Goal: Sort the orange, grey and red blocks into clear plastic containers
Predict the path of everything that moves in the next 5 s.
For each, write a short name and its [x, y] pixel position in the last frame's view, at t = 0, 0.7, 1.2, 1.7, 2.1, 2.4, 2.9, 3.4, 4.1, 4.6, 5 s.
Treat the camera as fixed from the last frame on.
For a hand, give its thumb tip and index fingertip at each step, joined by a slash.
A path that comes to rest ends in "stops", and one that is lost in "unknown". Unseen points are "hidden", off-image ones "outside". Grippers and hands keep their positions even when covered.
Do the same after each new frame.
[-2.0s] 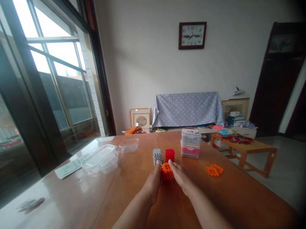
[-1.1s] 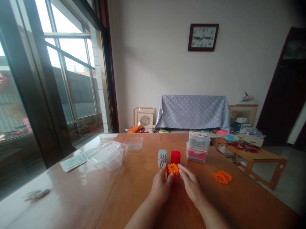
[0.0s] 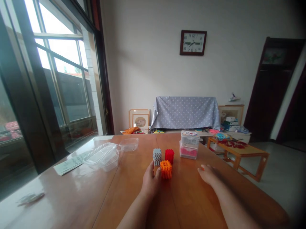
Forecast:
orange waffle block: [200, 176] [164, 201] [164, 203] [147, 204] [151, 199] [155, 200] [161, 191] [168, 165] [165, 166] stops
orange waffle block: hidden [164, 209] [163, 204] [161, 202] [161, 202] [161, 202] [161, 202] [161, 202] [164, 193] [164, 185] [161, 189]
left hand: [161, 169]/[155, 161] [159, 208]/[160, 193] [164, 210]/[163, 208] [146, 193]/[148, 191] [149, 197]/[148, 197] [154, 203]/[151, 205] [157, 191]/[153, 192] [155, 182]/[154, 187] [159, 192]/[159, 186] [161, 186]/[161, 192] [158, 183]/[159, 187]
right hand: [199, 168]/[201, 166] [172, 189]/[168, 179] [171, 190]/[168, 183] [165, 194]/[162, 184] [157, 202]/[158, 187] [163, 195]/[161, 185] [161, 195]/[163, 178] [171, 168]/[169, 161] [177, 173]/[174, 170] [174, 187]/[170, 181] [165, 185]/[163, 182]

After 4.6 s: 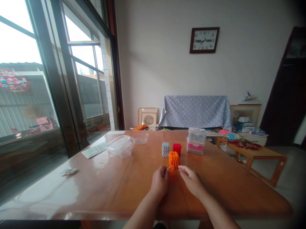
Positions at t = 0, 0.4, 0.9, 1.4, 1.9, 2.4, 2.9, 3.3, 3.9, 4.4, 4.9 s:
orange waffle block: [172, 169] [169, 171] [169, 170] [168, 175] [175, 152] stops
clear plastic container: [140, 138] [140, 138] [140, 138] [140, 138] [140, 138] [140, 138] [140, 138] [140, 138] [140, 138] [141, 137] [148, 144]
left hand: [169, 169]/[169, 174] [167, 165]/[167, 170] [166, 167]/[166, 166] [166, 167]/[165, 165] [163, 163]/[165, 166] [164, 162]/[165, 167] [159, 161]/[157, 164] [151, 146]/[151, 146] [149, 139]/[146, 136] [149, 141]/[146, 140] [155, 151]/[153, 154]
right hand: [181, 172]/[177, 167] [173, 168]/[171, 167] [176, 172]/[174, 164] [173, 182]/[169, 168] [179, 156]/[177, 148] [181, 154]/[180, 149] [183, 153]/[182, 155] [184, 153]/[180, 156] unknown

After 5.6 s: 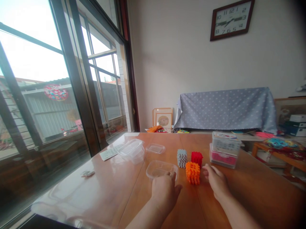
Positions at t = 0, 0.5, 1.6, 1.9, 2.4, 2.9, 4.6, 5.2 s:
stack of orange waffle blocks: [193, 173] [193, 173] [193, 173] [193, 173] [193, 173] [193, 173] [192, 172] [178, 173]
orange waffle block: [193, 166] [193, 166] [193, 166] [193, 166] [193, 166] [193, 166] [192, 167] [178, 167]
clear plastic container: [162, 172] [163, 172] [171, 173] [171, 173] [169, 171] [198, 171] [222, 173] [216, 173]
left hand: [180, 188]/[176, 180] [171, 184]/[172, 182] [184, 183]/[183, 181] [175, 186]/[176, 177] [168, 179]/[171, 178] [194, 186]/[197, 184] [195, 187]/[190, 163] [180, 185]/[176, 167]
right hand: [206, 164]/[203, 168] [207, 164]/[203, 167] [207, 163]/[203, 167] [208, 163]/[203, 167] [215, 162]/[208, 165] [223, 169]/[212, 162] [244, 171]/[232, 169] [238, 172]/[228, 169]

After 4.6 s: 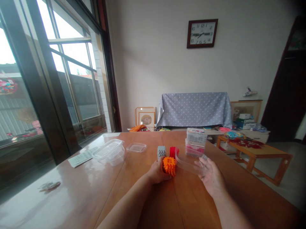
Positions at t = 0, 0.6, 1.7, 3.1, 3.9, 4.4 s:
stack of orange waffle blocks: [169, 167] [156, 169] [141, 173] [153, 168] stops
orange waffle block: [169, 162] [157, 163] [144, 167] [144, 166] [153, 162] [173, 170]
clear plastic container: [191, 163] [187, 163] [166, 175] stops
left hand: [171, 179]/[167, 159] [158, 180]/[155, 164] [144, 186]/[143, 167] [142, 172]/[144, 157] [152, 169]/[155, 158] [174, 177]/[173, 168]
right hand: [207, 159]/[200, 159] [204, 160]/[197, 159] [179, 157]/[181, 166] [177, 156]/[178, 167] [177, 155]/[178, 166] [178, 153]/[176, 165]

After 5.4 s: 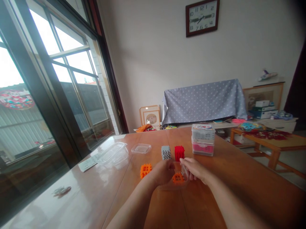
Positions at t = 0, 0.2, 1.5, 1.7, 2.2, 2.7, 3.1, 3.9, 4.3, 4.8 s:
orange waffle block: [146, 168] [146, 168] [148, 168] [148, 173] [148, 171] [169, 169] [177, 172] [178, 177] stops
left hand: [170, 172]/[173, 171] [162, 165]/[165, 164] [147, 172]/[149, 162] [150, 169]/[150, 160] [147, 181]/[150, 168] [169, 177]/[169, 167] [177, 181]/[176, 170] [162, 166]/[165, 166] [145, 172]/[148, 162] [148, 172]/[151, 163]

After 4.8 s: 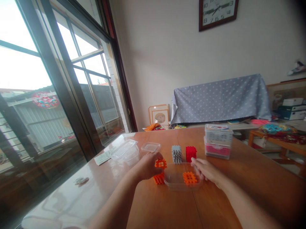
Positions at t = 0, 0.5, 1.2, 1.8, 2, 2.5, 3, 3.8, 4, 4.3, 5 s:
orange waffle block: [161, 164] [190, 172] [191, 175] [191, 177] [191, 177] [191, 177] [191, 177] hidden hidden hidden hidden
orange waffle block: hidden [158, 169] [158, 169] [158, 169] [157, 169] [157, 168] [184, 170] [191, 174] stops
left hand: [159, 170]/[162, 161] [192, 181]/[190, 170] [183, 177]/[186, 174] [157, 167]/[160, 161] [154, 175]/[158, 166] [156, 174]/[158, 164] [185, 179]/[185, 167] unknown

